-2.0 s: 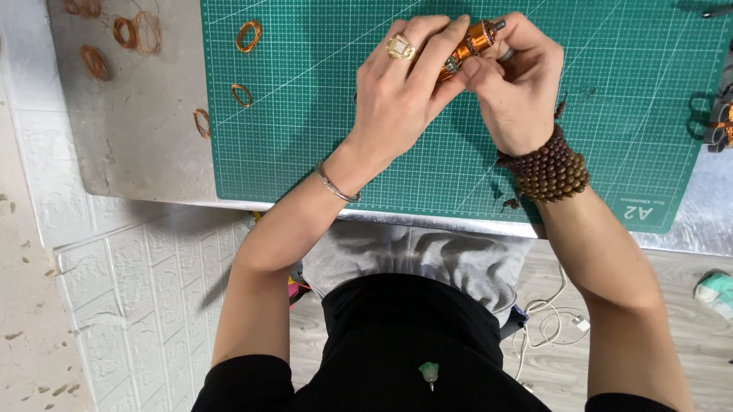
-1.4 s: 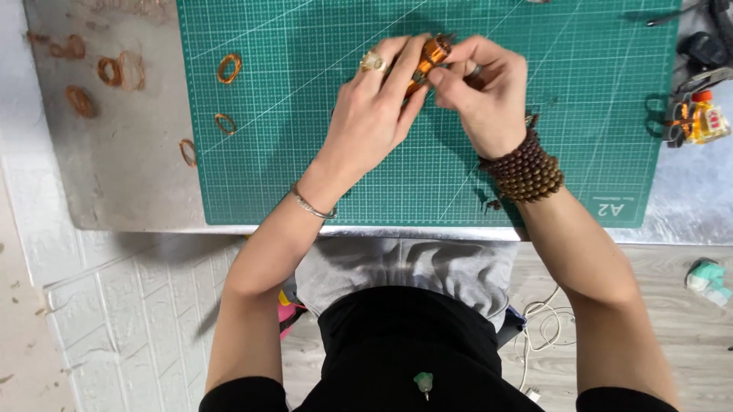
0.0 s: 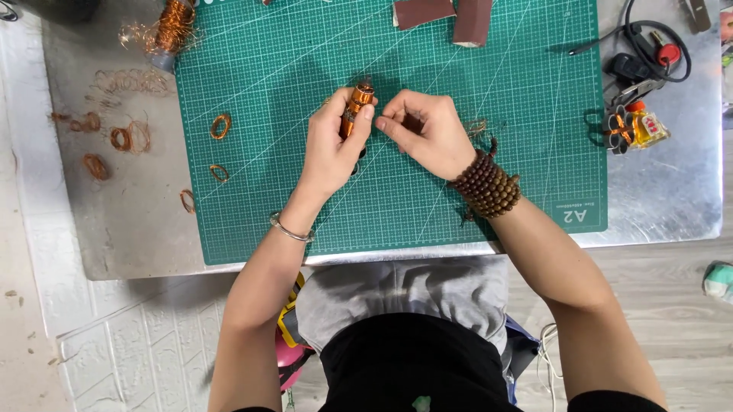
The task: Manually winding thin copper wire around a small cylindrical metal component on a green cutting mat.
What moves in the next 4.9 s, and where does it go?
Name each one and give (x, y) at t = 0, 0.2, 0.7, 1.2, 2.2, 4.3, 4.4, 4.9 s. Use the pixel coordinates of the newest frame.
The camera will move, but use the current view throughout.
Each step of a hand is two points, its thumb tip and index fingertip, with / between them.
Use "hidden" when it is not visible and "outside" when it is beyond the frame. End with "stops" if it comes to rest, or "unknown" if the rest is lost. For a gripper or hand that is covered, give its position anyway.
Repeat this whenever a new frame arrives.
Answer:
copper-wound metal cylinder: (356, 110) (358, 111) (359, 115) (354, 111) (367, 98) (375, 78) stops
cluster of gray metal rings: (359, 158) (355, 166) (355, 164) (354, 161) (355, 154) (355, 138) stops
left hand: (372, 109)/(375, 107) (373, 111)/(374, 112) (378, 116)/(373, 122) (377, 114)/(372, 121) (377, 77)/(390, 76) (386, 62)/(395, 42) stops
right hand: (376, 122)/(386, 128) (380, 121)/(383, 116) (383, 115)/(378, 101) (381, 116)/(382, 111) (384, 94)/(390, 103) outside outside outside

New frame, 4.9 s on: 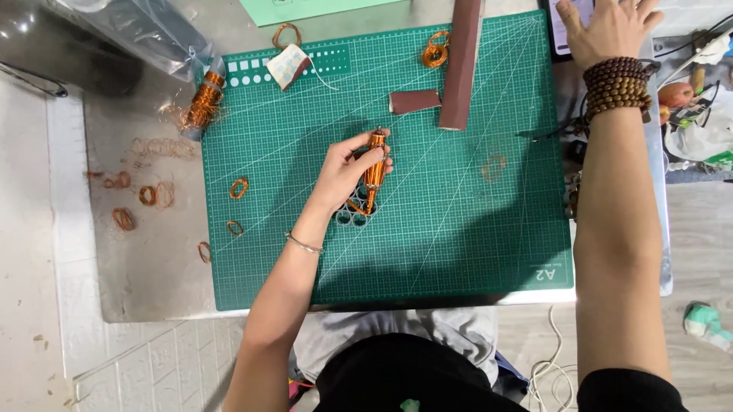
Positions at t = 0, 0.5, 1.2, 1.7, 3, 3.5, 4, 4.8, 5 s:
cluster of gray metal rings: (355, 206) (352, 208) (346, 209) (351, 206) (358, 204) (358, 204) (361, 198) (366, 188) (367, 186)
right hand: (562, 1)/outside (565, 3)/outside (382, 156)/(389, 147) (389, 148)/(394, 153) (396, 148)/(397, 153) stops

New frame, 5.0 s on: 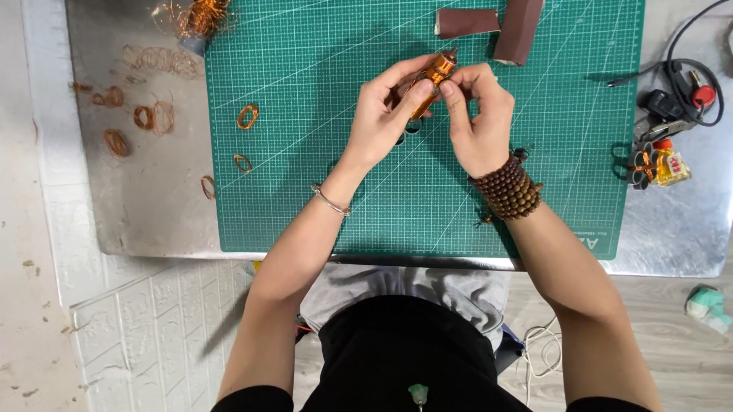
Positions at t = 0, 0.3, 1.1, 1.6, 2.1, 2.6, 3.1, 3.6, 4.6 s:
copper-wound metal cylinder: (431, 82) (420, 78) (423, 84) (425, 85) (407, 78) (405, 79) (410, 83) (413, 85) (423, 95)
loose coil of thin copper wire: hidden hidden hidden hidden (447, 94) (452, 90) (464, 102) hidden hidden
cluster of gray metal rings: (408, 127) (401, 133) (404, 141) (394, 154) (373, 176) stops
left hand: (430, 86)/(439, 57) (430, 91)/(432, 56) (420, 84)/(438, 58) (420, 82)/(439, 58) (408, 75)/(422, 41) (424, 83)/(430, 45) (427, 88)/(435, 50) (431, 90)/(436, 54) (442, 97)/(446, 66)
right hand: (447, 82)/(448, 88) (449, 80)/(454, 86) (445, 84)/(452, 92) (443, 87)/(448, 93) (433, 96)/(437, 77) (439, 90)/(445, 77) (457, 85)/(465, 96) (438, 99)/(437, 104) (452, 107)/(456, 118)

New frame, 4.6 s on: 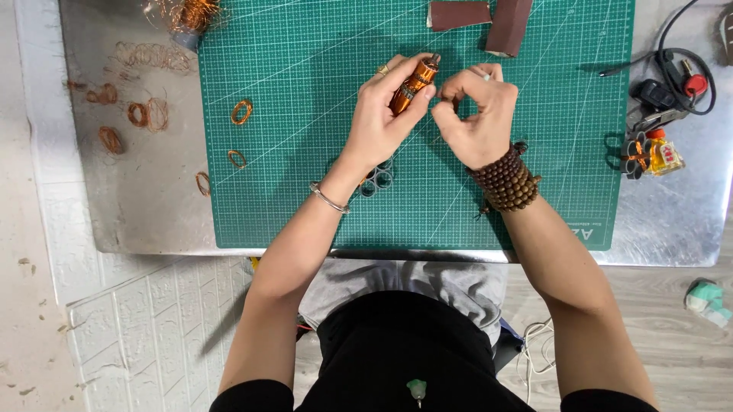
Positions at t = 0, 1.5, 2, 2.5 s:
copper-wound metal cylinder: (413, 86) (388, 62) (390, 68) (390, 68)
left hand: (432, 88)/(436, 57) (404, 62)/(409, 35) (409, 71)/(412, 42) (407, 70)/(410, 42)

